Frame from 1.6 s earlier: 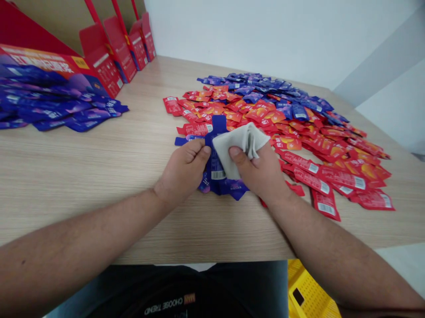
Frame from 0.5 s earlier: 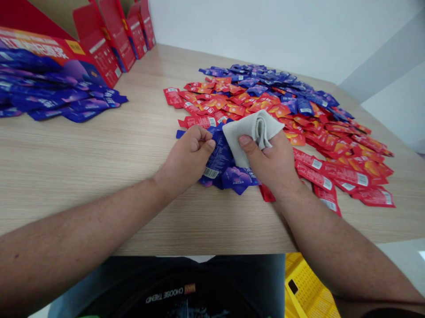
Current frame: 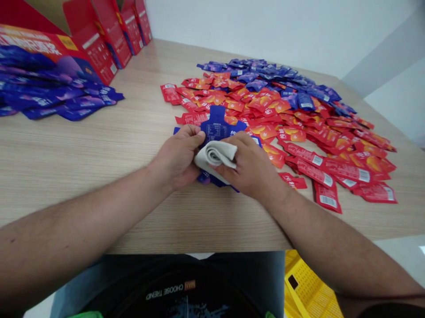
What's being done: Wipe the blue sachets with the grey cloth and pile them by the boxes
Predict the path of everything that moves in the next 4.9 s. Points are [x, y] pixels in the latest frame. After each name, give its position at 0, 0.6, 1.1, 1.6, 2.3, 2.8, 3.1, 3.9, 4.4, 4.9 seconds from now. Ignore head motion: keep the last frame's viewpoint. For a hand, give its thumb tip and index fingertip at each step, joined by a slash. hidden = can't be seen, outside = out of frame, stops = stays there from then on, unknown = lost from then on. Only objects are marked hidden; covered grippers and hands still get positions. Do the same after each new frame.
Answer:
grey cloth: [216, 158] [229, 145] [269, 119] [258, 129] [251, 133] [254, 133] [259, 127] [256, 123] [254, 124] [253, 127]
blue sachet: [215, 137] [214, 133] [228, 162] [77, 123] outside outside outside stops
blue sachet: [205, 178] [205, 178] [205, 178] [205, 178] [205, 178] [205, 178] [205, 178] [205, 169] [191, 174] [185, 189]
left hand: [210, 133]/[200, 134] [206, 130]/[198, 131] [221, 149]/[215, 150] [17, 112]/[13, 115] outside outside outside [201, 170]/[204, 166] [194, 191]/[183, 164] [186, 178]/[178, 181]
right hand: [208, 164]/[211, 151] [213, 155]/[217, 144] [253, 119]/[262, 119] [241, 127]/[254, 137] [236, 134]/[246, 140] [241, 135]/[248, 138] [246, 129]/[253, 130] [248, 125]/[250, 115] [246, 127]/[248, 118] [244, 129]/[245, 129]

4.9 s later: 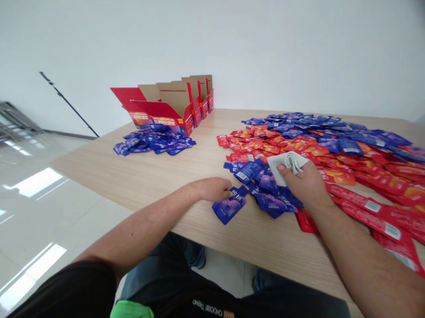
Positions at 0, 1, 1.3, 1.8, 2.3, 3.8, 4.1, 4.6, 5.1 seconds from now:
grey cloth: [287, 165] [254, 170] [254, 181] [255, 179] [250, 183] [261, 169] [264, 166] [252, 179] [247, 186]
blue sachet: [230, 206] [244, 177] [244, 166] [245, 176] [245, 181] [242, 193] [243, 191] [242, 179] [240, 164]
left hand: [232, 197]/[225, 198] [243, 172]/[240, 175] [241, 170]/[235, 175] [242, 177]/[236, 182] [242, 180]/[242, 184] [241, 188]/[238, 193] [242, 188]/[235, 191] [244, 176]/[235, 177] [239, 168]/[235, 168]
right hand: [278, 166]/[281, 166] [248, 169]/[250, 168] [251, 180]/[252, 178] [250, 177]/[251, 176] [246, 181]/[246, 177] [253, 171]/[254, 167] [255, 168]/[257, 164] [245, 180]/[245, 175] [243, 187]/[243, 182]

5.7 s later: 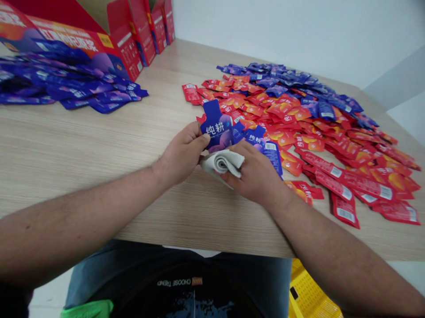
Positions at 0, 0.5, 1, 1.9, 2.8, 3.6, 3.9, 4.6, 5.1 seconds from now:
grey cloth: [222, 164] [230, 156] [254, 135] [230, 154] [250, 138] [260, 134] [237, 147] [241, 146] [250, 138]
blue sachet: [216, 131] [215, 129] [221, 149] [218, 137] [224, 160] [227, 145] [209, 154] [221, 157] [220, 162]
left hand: [213, 137]/[209, 135] [210, 136]/[209, 132] [217, 146]/[215, 141] [215, 140]/[207, 143] [223, 154]/[218, 154] [218, 138]/[216, 138] [227, 146]/[229, 146] [220, 144]/[213, 149] [217, 150]/[211, 153]
right hand: [219, 165]/[219, 158] [221, 163]/[223, 154] [238, 141]/[239, 138] [219, 163]/[220, 153] [235, 143]/[236, 135] [252, 127]/[241, 127] [227, 149]/[225, 143] [229, 147]/[231, 146] [235, 141]/[237, 137]

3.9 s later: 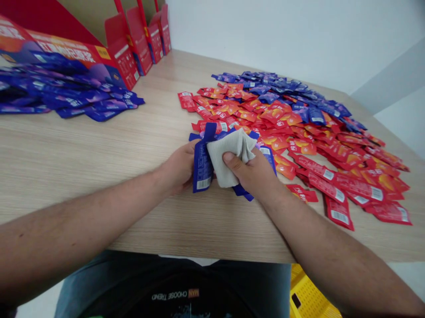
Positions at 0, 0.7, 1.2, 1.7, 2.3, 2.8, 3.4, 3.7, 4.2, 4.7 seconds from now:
grey cloth: [230, 154] [234, 152] [242, 144] [247, 140] [247, 139] [224, 161] [223, 163] [221, 166] [233, 155] [219, 170]
blue sachet: [203, 161] [215, 163] [214, 169] [215, 170] [218, 169] [215, 152] [212, 138] [210, 138] [212, 154] [207, 160]
left hand: [220, 152]/[223, 152] [214, 151]/[208, 155] [211, 157]/[205, 159] [213, 163]/[204, 163] [216, 159]/[208, 160] [210, 149]/[204, 149] [206, 141]/[200, 139] [203, 139]/[197, 138] [203, 148]/[199, 144] [204, 149]/[200, 148]
right hand: [220, 156]/[219, 149] [223, 154]/[224, 152] [228, 148]/[231, 143] [235, 144]/[235, 137] [232, 145]/[233, 136] [213, 169]/[216, 165] [215, 172]/[216, 165] [216, 172]/[216, 164] [220, 162]/[224, 154] [215, 175]/[216, 167]

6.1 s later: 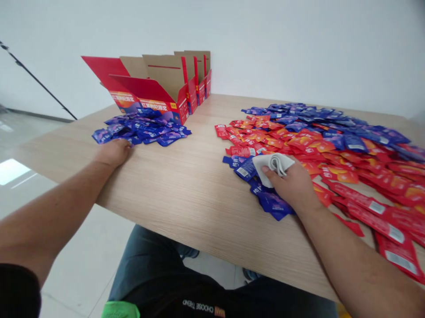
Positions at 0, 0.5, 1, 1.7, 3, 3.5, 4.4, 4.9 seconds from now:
grey cloth: [272, 166] [277, 160] [271, 163] [279, 160] [263, 173] [273, 164] [279, 160] [279, 160]
blue sachet: [125, 146] [140, 145] stops
blue sachet: [234, 162] [234, 162] [236, 163] [223, 148] [249, 165] [251, 177] [251, 183] [251, 182]
left hand: [142, 144]/[131, 148] [223, 162]/[220, 158] [225, 161]/[223, 160] [211, 131]/[211, 129] [244, 157]/[240, 160] [252, 165]/[244, 165] [252, 171]/[246, 172] [252, 173]/[247, 174]
right hand: [263, 166]/[267, 163] [270, 161]/[271, 155] [265, 164]/[266, 159] [270, 161]/[271, 158] [255, 171]/[253, 168] [262, 168]/[263, 163] [265, 164]/[266, 158] [267, 162]/[268, 155]

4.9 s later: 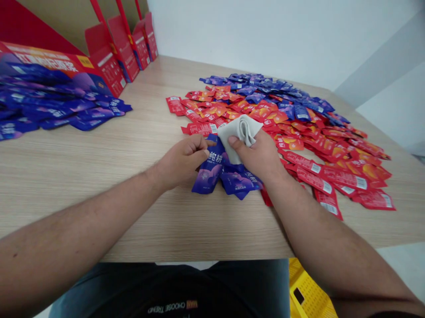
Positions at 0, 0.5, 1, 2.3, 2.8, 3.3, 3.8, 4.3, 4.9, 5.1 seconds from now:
grey cloth: [238, 135] [227, 148] [208, 171] [253, 124] [226, 149] [218, 162] [222, 154] [223, 153] [245, 132] [254, 126]
blue sachet: [210, 167] [208, 164] [210, 145] [210, 155] [203, 163] [212, 148] [208, 142] [210, 136] [210, 169] [215, 163]
left hand: [211, 155]/[204, 157] [210, 148]/[203, 148] [202, 139]/[197, 140] [204, 138]/[198, 140] [225, 151]/[221, 147] [207, 142]/[204, 146] [203, 138]/[198, 141] [202, 137]/[196, 138] [211, 152]/[208, 153] [209, 153]/[207, 157]
right hand: [226, 140]/[227, 130] [215, 151]/[217, 145] [207, 170]/[208, 163] [236, 130]/[239, 124] [213, 152]/[214, 145] [209, 161]/[214, 155] [207, 167]/[210, 159] [208, 166]/[213, 158] [226, 139]/[231, 130] [237, 132]/[242, 128]

